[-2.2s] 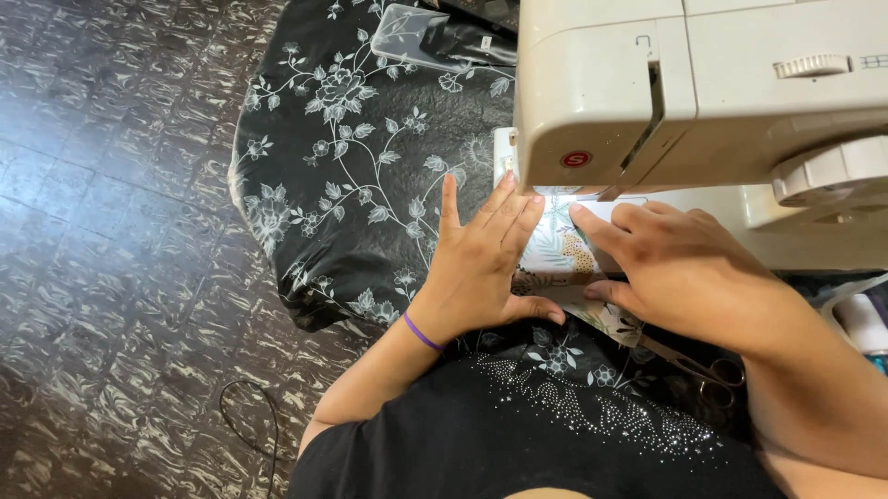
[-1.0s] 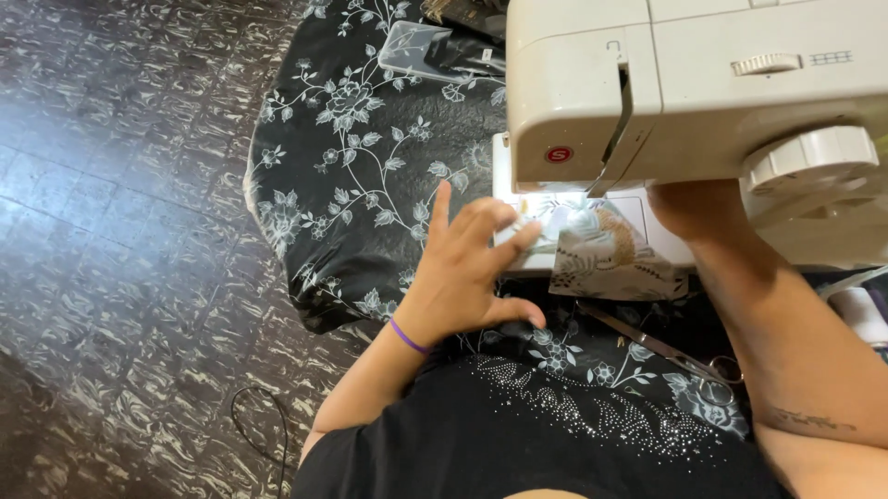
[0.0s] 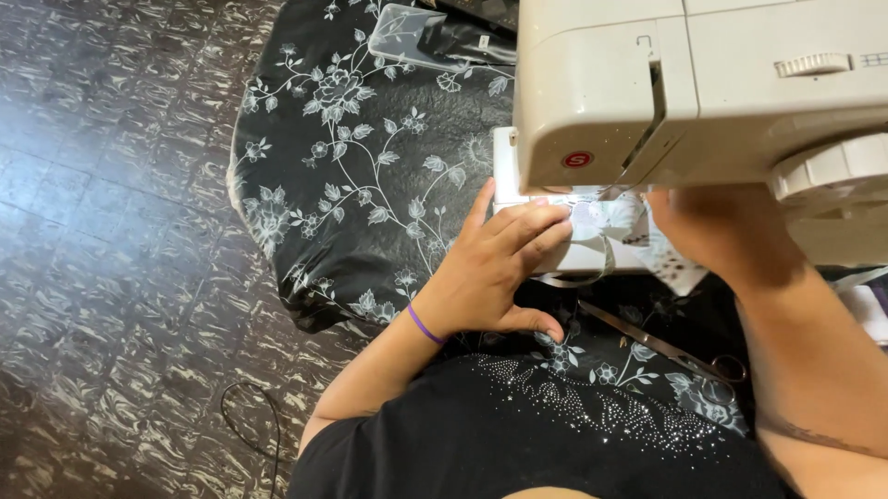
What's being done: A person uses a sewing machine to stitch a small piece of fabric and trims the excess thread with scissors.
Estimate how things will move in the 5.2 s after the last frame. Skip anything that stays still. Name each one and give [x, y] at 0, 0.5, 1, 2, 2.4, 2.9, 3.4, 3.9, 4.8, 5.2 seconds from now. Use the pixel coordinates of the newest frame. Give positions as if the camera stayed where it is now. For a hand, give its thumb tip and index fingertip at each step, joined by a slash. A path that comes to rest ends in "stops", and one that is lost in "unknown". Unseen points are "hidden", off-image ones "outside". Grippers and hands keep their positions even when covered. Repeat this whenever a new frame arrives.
white leopard-and-leaf print fabric piece: [622, 225] [606, 223] [585, 222] [586, 246] [587, 245] [585, 243] [582, 243] [582, 239] [579, 233] [575, 232]
left hand: [563, 340]/[571, 227] [523, 299]/[546, 226] [521, 301]/[562, 214] [513, 290]/[553, 213] [513, 287]/[554, 214] [514, 282]/[549, 217] [516, 282]/[554, 219] [516, 285]/[548, 220] [503, 288]/[561, 220] [501, 284]/[553, 219]
right hand: [662, 180]/[671, 171] [608, 232]/[649, 217] [628, 221]/[604, 216] [630, 247]/[607, 250] [631, 236]/[589, 223] [629, 235]/[597, 227] [605, 249]/[592, 229] [578, 249]/[592, 218] [561, 259]/[601, 230] [566, 257]/[597, 218]

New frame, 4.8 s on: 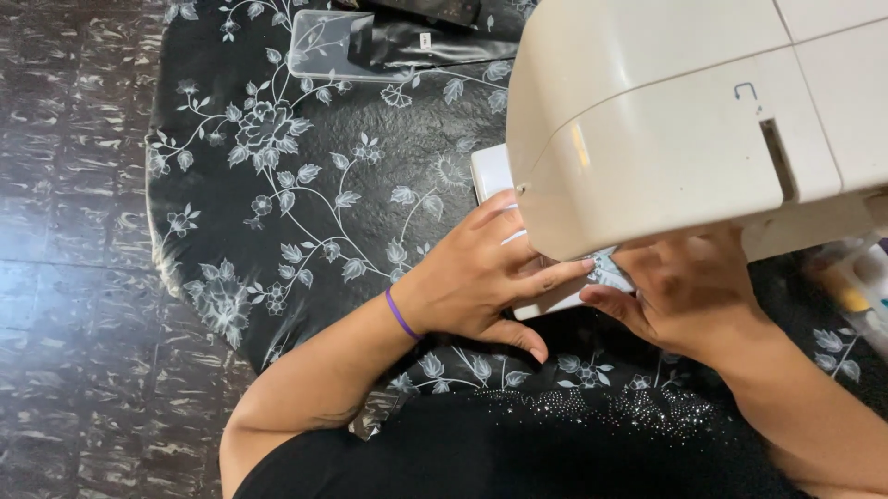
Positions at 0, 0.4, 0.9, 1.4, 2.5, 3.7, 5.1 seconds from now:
white leopard-and-leaf print fabric piece: [605, 270] [601, 270] [570, 279] [556, 283] [558, 277] [554, 298] [558, 289]
left hand: [543, 363]/[589, 267] [541, 361]/[580, 268] [547, 262]/[521, 249] [534, 268]/[518, 257] [533, 267]/[519, 244] [536, 272]/[515, 265] [540, 274]/[517, 264]
right hand: [585, 297]/[617, 249] [589, 291]/[611, 238] [562, 315]/[599, 259] [546, 330]/[600, 271] [717, 151]/[704, 121] [572, 305]/[584, 265] [572, 293]/[575, 256]

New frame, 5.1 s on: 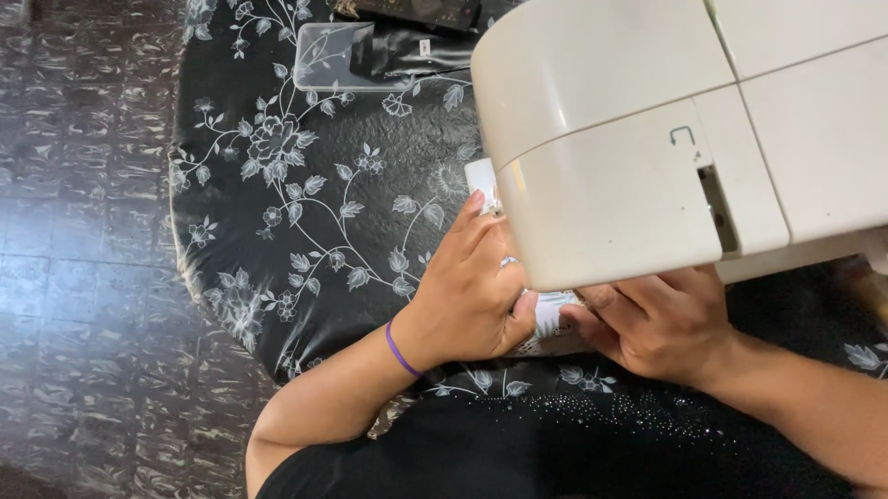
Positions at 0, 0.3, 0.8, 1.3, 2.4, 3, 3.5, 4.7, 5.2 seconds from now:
white leopard-and-leaf print fabric piece: [552, 308] [552, 308] [551, 304] [549, 301] [566, 298] [598, 304] [587, 282] [582, 272] [577, 280]
left hand: [534, 292]/[512, 281] [535, 294]/[515, 281] [532, 292]/[517, 276] [532, 291]/[521, 269] [536, 302]/[531, 256] [526, 326]/[533, 279] [526, 311]/[520, 270] [539, 359]/[557, 272] [542, 363]/[563, 266]
right hand: [566, 313]/[570, 273] [565, 314]/[569, 274] [563, 312]/[569, 273] [562, 305]/[580, 286] [627, 201]/[668, 242] [632, 215]/[683, 266] [605, 330]/[584, 307] [582, 290]/[593, 256] [566, 306]/[572, 266]

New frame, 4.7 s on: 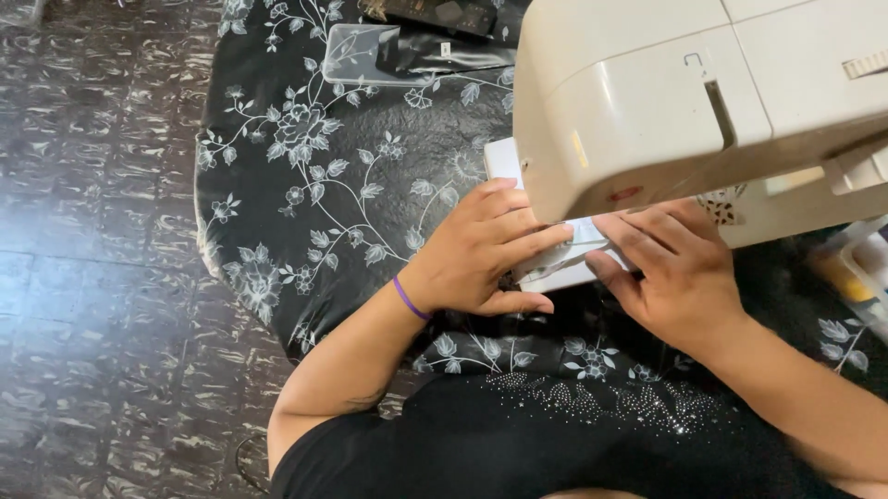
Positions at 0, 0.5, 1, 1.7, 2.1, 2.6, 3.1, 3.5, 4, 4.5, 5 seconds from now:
white leopard-and-leaf print fabric piece: [590, 233] [586, 241] [586, 236] [569, 253] [567, 254] [570, 249] [574, 250] [564, 251] [556, 256] stops
left hand: [550, 310]/[568, 232] [553, 316]/[573, 227] [557, 325]/[576, 227] [554, 231]/[522, 224] [550, 218]/[534, 210] [542, 204]/[516, 206] [541, 208]/[529, 208] [538, 208]/[528, 197] [556, 211]/[511, 216] [521, 204]/[504, 215] [523, 200]/[506, 207]
right hand: [589, 252]/[599, 222] [575, 266]/[581, 229] [590, 267]/[585, 242] [600, 223]/[603, 225] [591, 225]/[602, 183] [643, 196]/[580, 192] [605, 182]/[630, 199] [581, 221]/[587, 194] [582, 238]/[581, 226] [574, 229]/[585, 218] [566, 235]/[611, 240]

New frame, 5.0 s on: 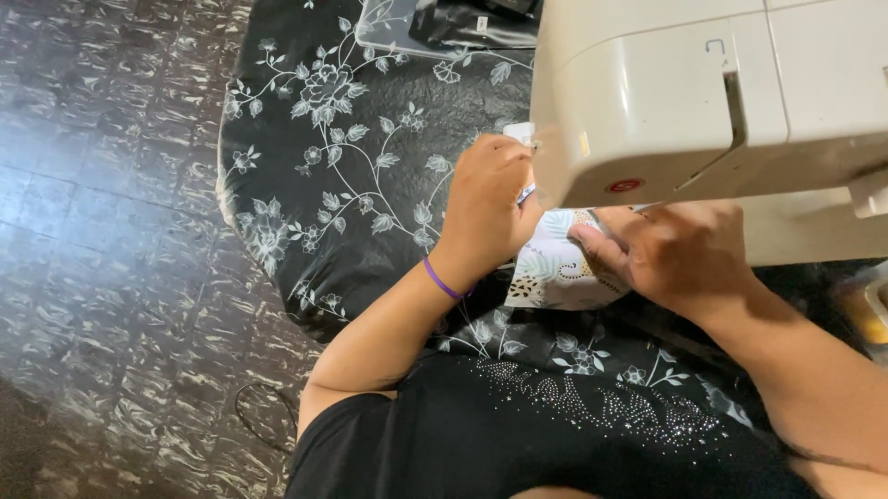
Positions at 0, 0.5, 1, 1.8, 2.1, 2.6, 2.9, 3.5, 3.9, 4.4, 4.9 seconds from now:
white leopard-and-leaf print fabric piece: [558, 247] [552, 243] [549, 241] [548, 240] [552, 240] [555, 240] [565, 243] [579, 246] stops
left hand: [536, 187]/[518, 191] [526, 190]/[523, 180] [563, 217]/[528, 188] [542, 180]/[527, 179] [530, 186]/[511, 201] [530, 197]/[517, 211] [546, 197]/[525, 207] [545, 205]/[537, 202] [551, 224]/[531, 220] [564, 232]/[539, 212] [572, 224]/[539, 206]
right hand: [574, 228]/[620, 240] [573, 229]/[629, 249] [572, 245]/[582, 221] [568, 234]/[617, 232] [567, 235]/[613, 234] [636, 192]/[636, 185] [644, 151]/[644, 156] [671, 137]/[678, 168] [696, 180]/[717, 231] [622, 244]/[644, 264] [583, 268]/[588, 228]

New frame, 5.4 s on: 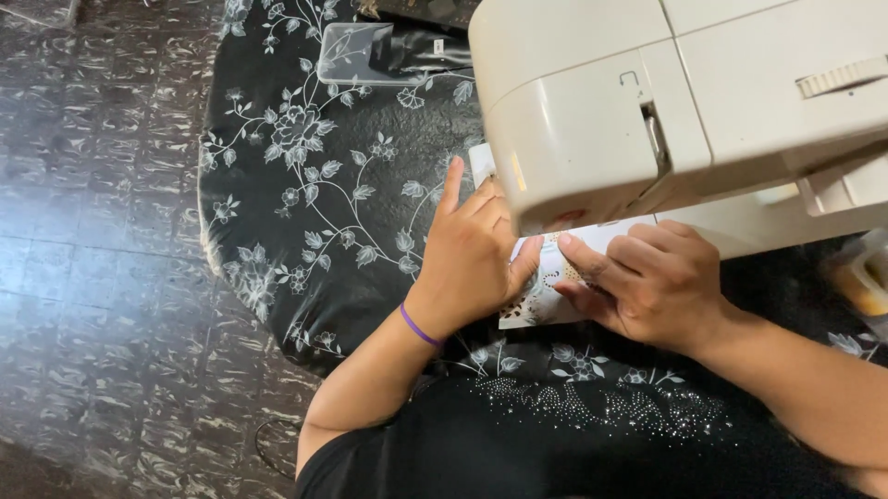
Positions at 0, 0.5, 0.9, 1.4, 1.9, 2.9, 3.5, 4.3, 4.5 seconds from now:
white leopard-and-leaf print fabric piece: [551, 263] [553, 259] [543, 263] [536, 255] [544, 260] [571, 264] [566, 256] [585, 229] [582, 236]
left hand: [543, 238]/[512, 224] [539, 234]/[511, 216] [544, 237]/[531, 212] [509, 217]/[499, 211] [506, 207]/[504, 198] [521, 252]/[518, 234] [525, 273]/[528, 242] [526, 281]/[517, 227] [527, 303]/[534, 248]
right hand: [557, 287]/[560, 241] [565, 289]/[558, 240] [564, 283]/[562, 240] [559, 281]/[562, 245] [588, 243]/[590, 238] [631, 176]/[664, 200] [572, 318]/[581, 274] [652, 218]/[661, 207] [656, 212]/[655, 203]

